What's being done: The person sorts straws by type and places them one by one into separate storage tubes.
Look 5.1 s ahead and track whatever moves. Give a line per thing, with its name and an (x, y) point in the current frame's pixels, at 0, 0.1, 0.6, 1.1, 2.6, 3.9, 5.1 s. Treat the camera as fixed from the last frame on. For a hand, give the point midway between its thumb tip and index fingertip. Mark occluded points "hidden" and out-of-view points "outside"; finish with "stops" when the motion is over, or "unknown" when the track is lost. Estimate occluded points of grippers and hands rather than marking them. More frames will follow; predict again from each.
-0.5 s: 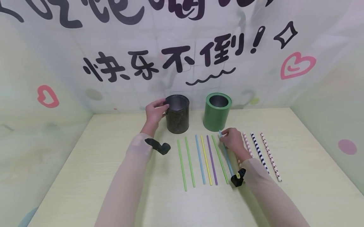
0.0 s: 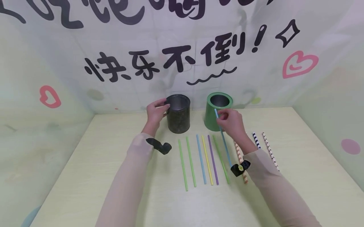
blue straw: (224, 138) (221, 133) (203, 108) (185, 81) (173, 101) stops
right hand: (213, 116) (210, 111) (194, 87) (177, 63) (167, 94) (169, 94) (198, 122)

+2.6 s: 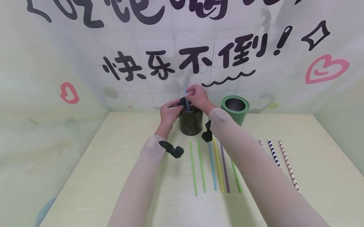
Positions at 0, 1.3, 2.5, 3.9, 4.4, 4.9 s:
right hand: (181, 95) (183, 95) (212, 126) (221, 142) stops

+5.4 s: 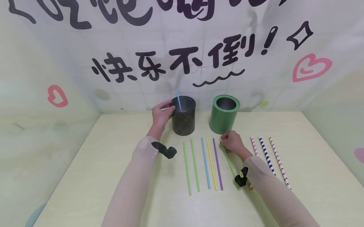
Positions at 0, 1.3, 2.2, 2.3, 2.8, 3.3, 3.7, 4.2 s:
green straw: (229, 164) (219, 124) (191, 82) (190, 82) (186, 85) (185, 101) (182, 103) (182, 103)
right hand: (217, 141) (206, 100) (182, 60) (181, 57) (178, 62) (177, 83) (175, 90) (175, 92)

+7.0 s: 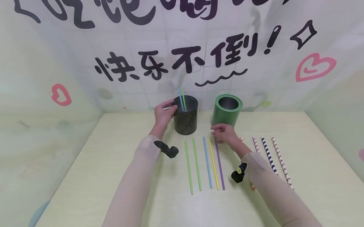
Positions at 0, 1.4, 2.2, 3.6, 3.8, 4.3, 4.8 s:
purple straw: (220, 164) (219, 165) (224, 164) (213, 118) (209, 105) (196, 79) (190, 86)
right hand: (207, 131) (210, 141) (212, 139) (201, 95) (199, 82) (189, 53) (182, 64)

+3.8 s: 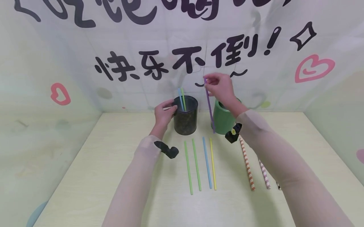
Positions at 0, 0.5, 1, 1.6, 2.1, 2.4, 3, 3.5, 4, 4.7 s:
purple straw: (209, 105) (197, 79) (191, 86) (188, 101) (188, 103) stops
right hand: (199, 82) (190, 53) (183, 64) (181, 83) (180, 90) (179, 90) (180, 89) (185, 97) (194, 112) (205, 134)

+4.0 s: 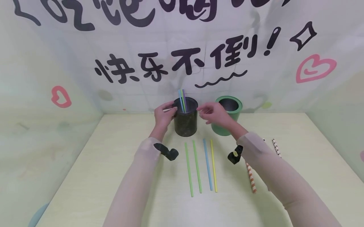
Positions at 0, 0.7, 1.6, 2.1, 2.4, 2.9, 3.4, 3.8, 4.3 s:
yellow straw: (214, 166) (214, 166) (214, 166) (216, 165) (219, 165) (219, 162) (218, 155) (215, 144) (209, 121)
right hand: (194, 113) (206, 136) (205, 141) (206, 142) (207, 142) (208, 139) (205, 130) (201, 119) (199, 96)

